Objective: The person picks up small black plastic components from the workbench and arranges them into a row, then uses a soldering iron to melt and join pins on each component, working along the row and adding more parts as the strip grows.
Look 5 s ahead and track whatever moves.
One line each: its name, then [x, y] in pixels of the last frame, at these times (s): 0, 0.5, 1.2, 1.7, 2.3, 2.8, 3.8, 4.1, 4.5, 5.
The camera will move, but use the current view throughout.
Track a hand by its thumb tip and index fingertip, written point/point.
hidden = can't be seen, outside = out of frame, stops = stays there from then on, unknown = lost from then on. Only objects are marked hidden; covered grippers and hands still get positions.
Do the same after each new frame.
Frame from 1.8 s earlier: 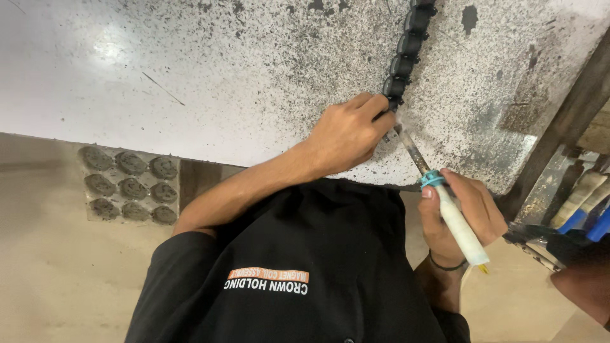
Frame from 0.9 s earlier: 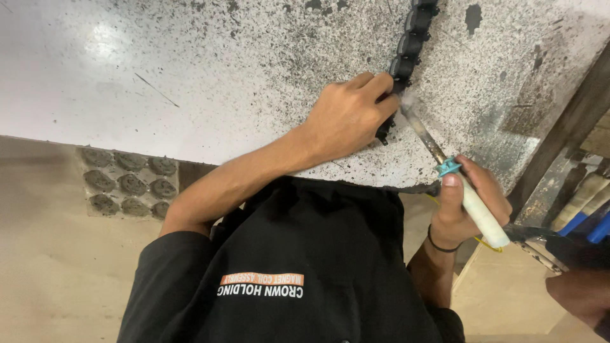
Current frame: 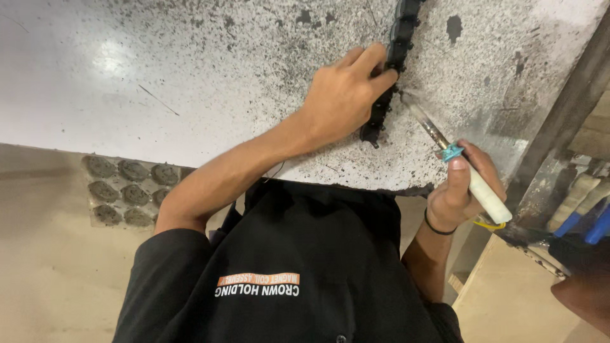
soldering iron with white handle and teal collar: [453, 153] [428, 142] [459, 129] [452, 122] [476, 115] [469, 106] [485, 87] [477, 77] [473, 68] [484, 49]
thin solder wire: [279, 170] [281, 169] [281, 162] [283, 164] hidden hidden hidden [289, 150] [290, 150] [296, 151]
left hand: [375, 85]/[392, 71] [375, 94]/[387, 87] [398, 43]/[421, 27] [384, 70]/[395, 63] [419, 66]/[437, 60] [387, 49]/[399, 41] [393, 48]/[402, 40] outside [390, 24]/[407, 15] [405, 13]/[403, 9]
right hand: [460, 163]/[465, 146] [424, 147]/[445, 137] [466, 139]/[470, 123] [457, 120]/[466, 111] [491, 120]/[495, 105] [477, 108]/[483, 95] [494, 87]/[503, 72] [485, 82]/[493, 66] [478, 69]/[488, 55] [488, 53]/[503, 38]

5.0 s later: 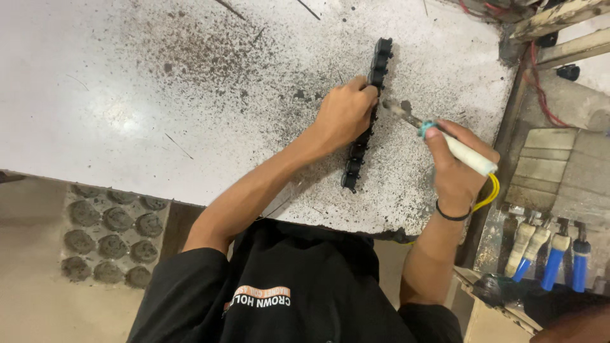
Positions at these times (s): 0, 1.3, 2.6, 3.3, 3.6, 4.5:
soldering iron with white handle and teal collar: [428, 129] [427, 116] [435, 100] [431, 95] [431, 94] [450, 132]
thin solder wire: [286, 201] [290, 189] [295, 175] [301, 177] [303, 174] [292, 168]
left hand: [372, 102]/[370, 99] [371, 93]/[378, 86] [371, 70]/[377, 67] [376, 74]/[380, 70] [375, 73]/[379, 70] [370, 51]/[376, 36]
right hand: [430, 131]/[439, 122] [431, 119]/[438, 110] [443, 103]/[446, 94] [436, 96]/[441, 89] [434, 95]/[440, 87] [452, 132]/[459, 123]

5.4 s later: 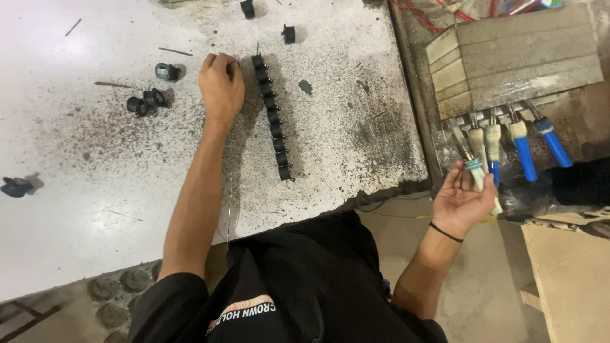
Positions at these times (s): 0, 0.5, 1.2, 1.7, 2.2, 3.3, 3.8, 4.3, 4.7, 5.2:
soldering iron with white handle and teal collar: [474, 167] [458, 141] stops
thin solder wire: [232, 191] [232, 197] hidden hidden hidden [226, 204] hidden hidden hidden [223, 189]
small black plastic bobbin: [15, 187] [15, 187] [15, 187] [15, 187] [79, 93] outside outside [276, 7] [280, 10] [308, 77]
small black plastic bobbin: [167, 72] [167, 72] [167, 72] [43, 137] hidden hidden hidden hidden hidden hidden
left hand: [233, 63]/[233, 62] [235, 66]/[236, 66] [254, 96]/[243, 72] [278, 102]/[268, 86] [267, 95]/[258, 84] [236, 93]/[232, 82] [242, 94]/[237, 81] [242, 92]/[242, 87] [239, 94]/[235, 83] [232, 91]/[235, 88]
right hand: [492, 177]/[482, 167] [472, 160]/[451, 149] [172, 124]/[145, 59] [83, 206]/[25, 181] [91, 118]/[84, 108] [255, 31]/[249, 3] [233, 7]/outside [280, 23]/[275, 8] [273, 29]/[268, 11] [315, 78]/[304, 64]

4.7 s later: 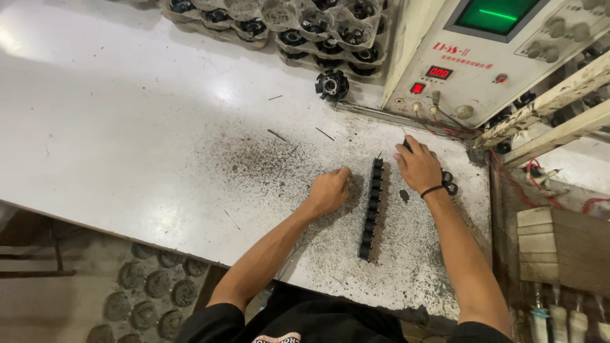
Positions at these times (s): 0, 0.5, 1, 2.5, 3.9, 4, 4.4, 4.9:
thin solder wire: hidden [293, 245] [292, 245] [294, 243] [304, 213] stops
small black plastic bobbin: [408, 145] [406, 195] [411, 202] [417, 200] stops
left hand: [346, 182]/[347, 174] [342, 178]/[344, 177] [342, 173]/[344, 172] [339, 166]/[341, 168] [308, 141]/[310, 143] stops
right hand: [396, 153]/[398, 142] [409, 198]/[405, 184] [410, 204]/[408, 190] [415, 203]/[413, 189] stops

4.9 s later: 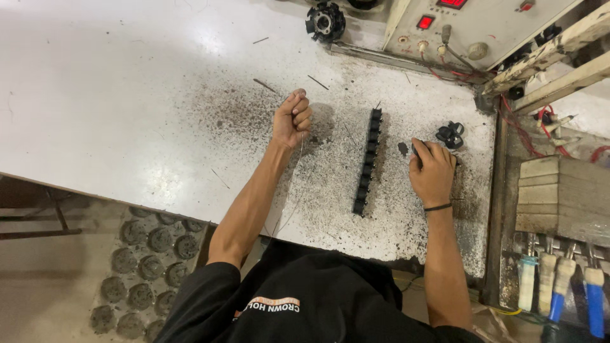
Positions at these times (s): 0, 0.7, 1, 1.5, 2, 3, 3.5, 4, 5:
thin solder wire: [296, 171] [300, 182] [292, 191] [293, 189] [297, 208] [299, 209] [299, 212] [306, 208] [305, 209]
small black plastic bobbin: [417, 152] [397, 121] [392, 117] [392, 117] [392, 122] stops
small black plastic bobbin: [455, 142] [455, 142] [455, 142] [455, 142] [455, 142] [455, 142] [455, 142] [426, 148] [390, 157]
small black plastic bobbin: [444, 133] [444, 133] [430, 139] [409, 148] [390, 143] [394, 134] [393, 135] hidden hidden
small black plastic bobbin: [456, 129] [456, 129] [456, 129] [456, 129] [456, 129] [408, 151] [393, 143] stops
left hand: [299, 90]/[301, 94] [318, 106]/[319, 105] [323, 107]/[323, 108] [341, 91]/[357, 84] [386, 122]/[391, 115] [388, 142]/[404, 131] [388, 141]/[399, 133] [393, 152]/[406, 129] [387, 151]/[401, 132]
right hand: [415, 156]/[414, 140] [393, 127]/[394, 116] [416, 127]/[418, 107] [407, 155]/[416, 144] [388, 150]/[398, 146] [403, 166]/[405, 150] [392, 154]/[397, 148] [423, 162]/[426, 150] [395, 164]/[399, 159]

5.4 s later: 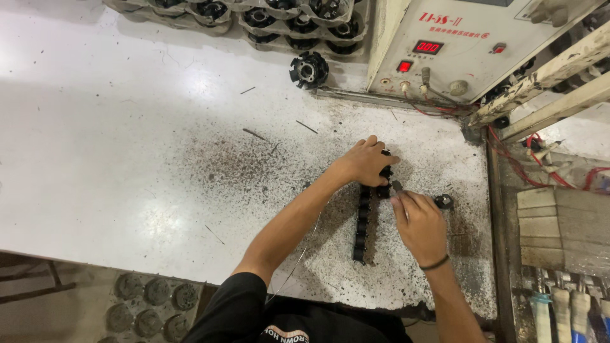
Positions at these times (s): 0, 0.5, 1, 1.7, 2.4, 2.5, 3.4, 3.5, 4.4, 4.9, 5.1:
soldering iron with white handle and teal collar: [540, 299] [540, 299] [540, 299] [540, 299] [540, 299] [540, 299] [492, 327] [450, 294] [445, 276] [441, 272] [437, 268]
thin solder wire: [304, 250] [301, 248] [304, 251] [291, 262] [282, 276] [283, 274] [409, 294] [398, 293] [327, 288] hidden hidden
small black plastic bobbin: hidden [399, 215] [384, 203] [379, 199] hidden hidden [385, 209] stops
small black plastic bobbin: [443, 202] [443, 202] [443, 202] [395, 230] [385, 219] stops
left hand: [384, 187]/[398, 161] [380, 196]/[394, 159] [383, 198]/[395, 163] [376, 211]/[400, 164] [373, 213]/[396, 166] [374, 212]/[399, 164] [426, 298]/[435, 302] [436, 306]/[443, 309] [372, 233]/[384, 222] [377, 238]/[383, 230] [379, 243]/[385, 234]
right hand: [392, 203]/[399, 197] [397, 224]/[401, 211] [385, 208]/[392, 206] [390, 233]/[391, 224] [377, 225]/[383, 223] [380, 227]/[387, 223] [477, 338]/[493, 340] [441, 310]/[458, 306] [457, 293]/[454, 275] [449, 283]/[450, 272] [444, 278]/[448, 267]

